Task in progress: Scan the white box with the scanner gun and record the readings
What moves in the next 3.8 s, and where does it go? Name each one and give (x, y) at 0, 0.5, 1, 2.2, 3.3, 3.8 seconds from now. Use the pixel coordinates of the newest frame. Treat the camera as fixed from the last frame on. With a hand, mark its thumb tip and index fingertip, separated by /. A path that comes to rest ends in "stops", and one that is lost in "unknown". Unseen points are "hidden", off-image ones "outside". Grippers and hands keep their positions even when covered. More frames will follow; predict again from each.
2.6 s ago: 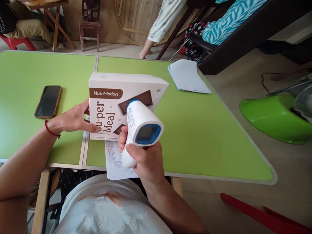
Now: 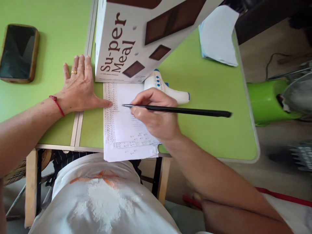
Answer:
black pen: (176, 110) (157, 119) (157, 120) (161, 120) stops
right hand: (129, 108)/(135, 108) (122, 111)/(129, 117) (122, 112)/(128, 118) (123, 111)/(131, 117) (122, 110)/(131, 117) (126, 111)/(133, 117)

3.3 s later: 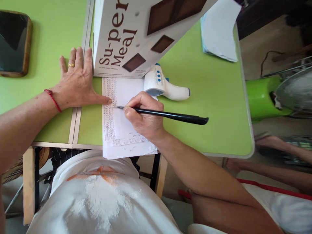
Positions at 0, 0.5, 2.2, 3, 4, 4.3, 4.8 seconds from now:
white NutriMotion Su-per Meal box: (143, 31) (143, 31) (130, 35) (128, 60) (131, 54) outside (147, 3)
white and blue scanner gun: (163, 85) (163, 85) hidden hidden hidden (228, 49) (159, 85)
black pen: (163, 114) (163, 115) (148, 116) stops
left hand: (114, 104)/(94, 47) (114, 104)/(95, 46) (101, 84)/(99, 50) (95, 106)/(111, 66) (97, 99)/(103, 60) (102, 65)/(93, 16) (114, 61)/(105, 9)
right hand: (121, 105)/(130, 113) (125, 106)/(132, 113) (234, 91)/(238, 75) (129, 124)/(127, 109) (152, 124)/(144, 114) (182, 87)/(196, 60) (157, 95)/(159, 83)

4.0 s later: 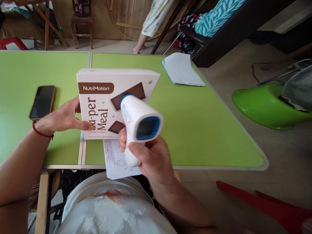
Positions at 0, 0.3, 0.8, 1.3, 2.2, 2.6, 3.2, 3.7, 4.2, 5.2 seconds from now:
white NutriMotion Su-per Meal box: (115, 104) (110, 76) (120, 78) (124, 81) stops
white and blue scanner gun: (138, 126) (168, 97) (146, 114) stops
black pen: (137, 138) (137, 138) (137, 138) (147, 125) (144, 139) (143, 139) (144, 139) stops
left hand: (99, 130)/(101, 107) (100, 111)/(94, 88) (107, 107)/(100, 82) (110, 119)/(94, 94) (114, 132)/(99, 95) stops
right hand: (127, 143)/(127, 137) (158, 116)/(159, 100) (149, 120)/(147, 111) (150, 130)/(149, 133) (121, 136)/(127, 140) (120, 136)/(126, 141) (121, 136)/(126, 140) (121, 137)/(127, 141) (121, 136)/(128, 140) (122, 134)/(129, 139)

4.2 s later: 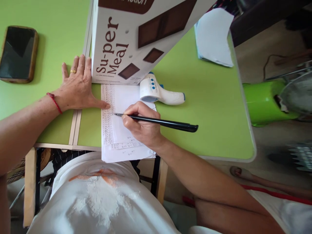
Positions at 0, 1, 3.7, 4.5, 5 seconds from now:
black pen: (156, 122) (159, 120) (142, 120) stops
right hand: (122, 115)/(129, 121) (124, 113)/(130, 120) (160, 114)/(150, 113) stops

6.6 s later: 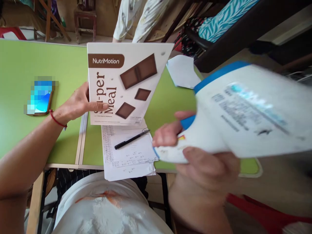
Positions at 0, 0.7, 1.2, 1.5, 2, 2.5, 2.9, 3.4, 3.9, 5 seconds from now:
white NutriMotion Su-per Meal box: (126, 83) (121, 93) (121, 94) (121, 95) (122, 95) (119, 68) (128, 75) (124, 86) stops
white and blue scanner gun: (227, 116) (135, 115) (136, 116) (136, 117) (136, 119) (161, 105) (147, 112) (148, 115) stops
black pen: (132, 139) (132, 139) (132, 139) (132, 139) (132, 139) (132, 139) (132, 139) (132, 131) (133, 142) (129, 145)
left hand: (112, 110)/(106, 99) (107, 120)/(112, 104) (106, 122)/(113, 104) (107, 122)/(113, 104) (104, 126)/(113, 97) (106, 105)/(104, 73) (111, 105)/(104, 75) (112, 122)/(93, 85) (106, 126)/(97, 88) (104, 125)/(97, 89)
right hand: (180, 141)/(177, 117) (126, 129)/(121, 127) (124, 126)/(120, 126) (125, 128)/(120, 128) (122, 130)/(119, 126) (154, 118)/(158, 101) (146, 120)/(148, 109) (148, 134)/(148, 136) (122, 137)/(125, 138) (121, 139)/(126, 143)

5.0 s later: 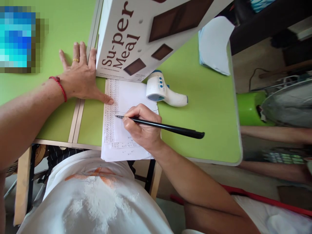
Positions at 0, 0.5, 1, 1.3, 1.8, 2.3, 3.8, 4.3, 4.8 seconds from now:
white NutriMotion Su-per Meal box: (147, 34) (147, 34) (147, 34) (147, 34) (147, 34) (147, 34) (147, 34) (157, 5) hidden
white and blue scanner gun: (163, 90) (163, 90) (163, 90) (163, 90) (163, 90) (163, 90) (163, 90) (163, 90) (230, 57)
black pen: (160, 125) (162, 126) (162, 125) (163, 127) (165, 125) (167, 125) (151, 122) (144, 114) (144, 114)
left hand: (101, 100)/(99, 45) (105, 101)/(101, 47) (111, 100)/(104, 48) (112, 104)/(103, 48) (112, 103)/(104, 48) (114, 104)/(100, 45) (119, 76)/(93, 2) (119, 64)/(113, 21) unknown
right hand: (124, 117)/(128, 123) (124, 117)/(129, 123) (125, 116)/(130, 122) (125, 117)/(130, 123) (128, 115)/(132, 122) (129, 116)/(133, 122) (165, 114)/(157, 117) (163, 104)/(161, 90) (180, 89)/(198, 73)

